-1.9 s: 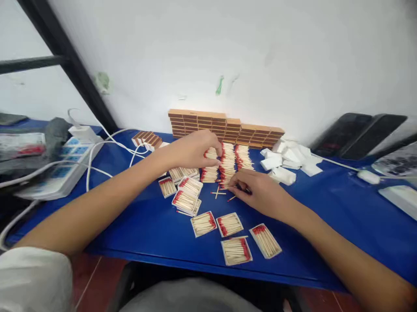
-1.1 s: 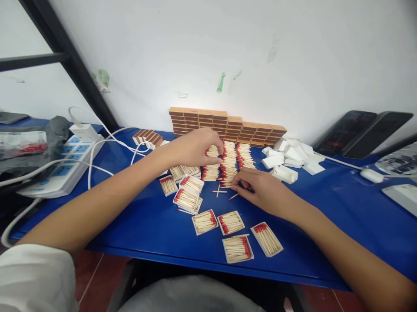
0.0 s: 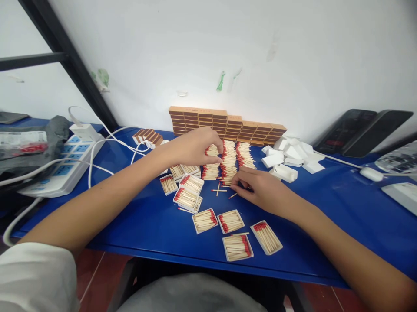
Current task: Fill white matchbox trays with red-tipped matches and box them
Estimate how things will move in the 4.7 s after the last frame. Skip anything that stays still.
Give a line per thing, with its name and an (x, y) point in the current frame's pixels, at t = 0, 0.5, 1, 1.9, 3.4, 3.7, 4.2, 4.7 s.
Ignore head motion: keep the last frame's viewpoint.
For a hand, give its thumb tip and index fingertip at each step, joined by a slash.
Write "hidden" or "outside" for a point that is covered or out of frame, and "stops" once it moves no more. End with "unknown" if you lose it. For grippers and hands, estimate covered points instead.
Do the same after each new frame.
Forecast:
red-tipped match: (220, 191) (220, 190) (229, 189) hidden hidden hidden hidden hidden
red-tipped match: (218, 189) (218, 189) (218, 189) (218, 189) (244, 182) (247, 185) hidden hidden
red-tipped match: (233, 195) (233, 195) (233, 195) (229, 185) hidden hidden hidden hidden
right hand: (234, 185)/(234, 188) (226, 191)/(218, 186) (232, 185)/(231, 186) (232, 185)/(230, 188) (249, 185)/(253, 189) (255, 185)/(259, 190) (237, 183)/(237, 186) (232, 181)/(233, 184)

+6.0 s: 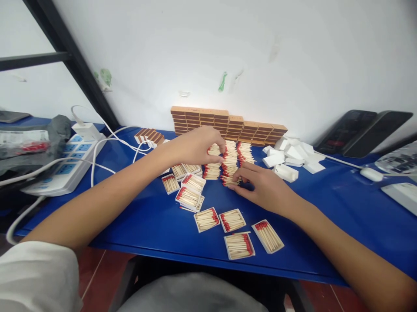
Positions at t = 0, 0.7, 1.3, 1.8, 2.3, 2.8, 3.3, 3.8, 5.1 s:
white matchbox tray: (232, 220) (232, 222) (236, 214) (253, 195) (256, 185) (254, 178) (254, 179) (255, 177) (258, 207)
right hand: (233, 184)/(236, 184) (238, 227)/(230, 214) (238, 224)/(234, 212) (259, 203)/(256, 191) (267, 194)/(257, 187) (256, 175)/(258, 171) (255, 185)/(254, 176) (257, 184)/(254, 175) (261, 212)/(258, 210)

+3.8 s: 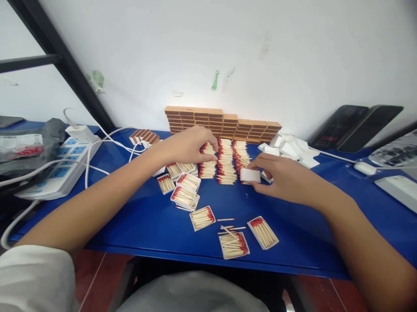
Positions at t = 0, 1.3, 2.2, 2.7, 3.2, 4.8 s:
white matchbox tray: (250, 175) (253, 205) (253, 188) (255, 188) hidden hidden
white matchbox tray: (263, 232) (263, 232) (263, 232) (263, 232) (263, 232) (252, 188)
right hand: (252, 182)/(249, 173) (255, 210)/(252, 207) (253, 195)/(251, 191) (256, 194)/(252, 190) unknown

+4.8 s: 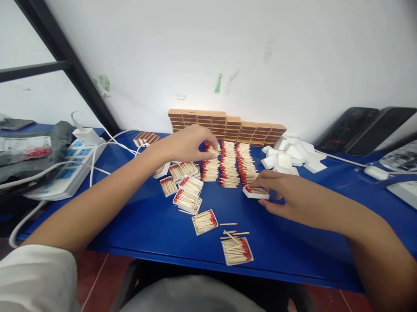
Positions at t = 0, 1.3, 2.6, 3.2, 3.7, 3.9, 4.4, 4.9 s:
white matchbox tray: (256, 192) (254, 186) (294, 159) hidden hidden hidden hidden hidden
red-tipped match: (229, 224) (229, 224) (229, 224) (229, 224) (226, 224) (227, 222) (236, 202) (235, 202)
right hand: (259, 199)/(246, 192) (258, 192)/(252, 183) (287, 166)/(292, 158) (237, 227)/(234, 225) (234, 226)/(235, 228) (236, 219)/(238, 223) (239, 199)/(237, 204) (239, 199)/(242, 204)

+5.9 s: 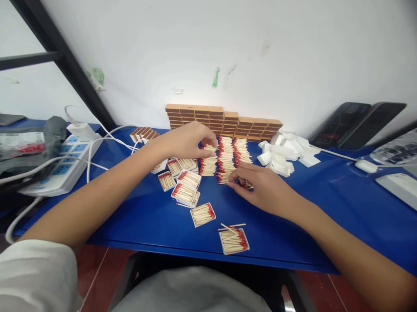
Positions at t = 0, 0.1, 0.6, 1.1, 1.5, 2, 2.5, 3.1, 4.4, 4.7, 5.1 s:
white matchbox tray: (234, 241) (234, 241) (234, 241) (234, 241) (234, 241) (234, 241) (234, 241) (234, 241) (235, 248) (233, 221) (231, 213)
red-tipped match: (238, 225) (238, 225) (233, 217) hidden hidden hidden hidden hidden hidden hidden hidden
red-tipped match: (229, 228) (229, 228) (229, 228) (229, 228) (229, 228) (227, 228) (223, 223) (228, 197) hidden hidden hidden
right hand: (233, 185)/(232, 187) (236, 199)/(235, 202) (243, 214)/(245, 220) (232, 194)/(228, 196) (228, 221)/(225, 220) (228, 224)/(230, 227) (227, 227)/(229, 226) (231, 197)/(231, 199) (240, 269)/(223, 231) (249, 228)/(226, 230) (223, 219)/(233, 202)

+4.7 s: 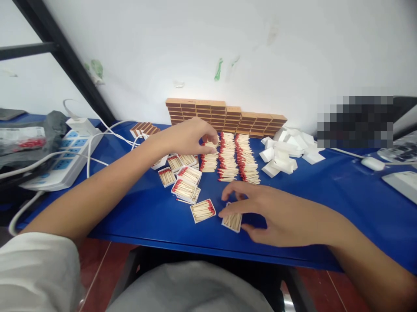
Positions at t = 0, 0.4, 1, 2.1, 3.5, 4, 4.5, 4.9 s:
white matchbox tray: (233, 218) (231, 210) (228, 188) (228, 173) (262, 156) stops
white matchbox tray: (203, 211) (203, 211) (203, 211) (203, 211) (203, 211) (203, 211) (218, 204) (218, 204)
right hand: (249, 225)/(226, 226) (223, 215)/(233, 199) (229, 193)/(224, 185) (230, 179)/(226, 168) (243, 199)/(242, 191) (221, 188)/(221, 187) (230, 199)/(216, 191) (208, 213)/(216, 193)

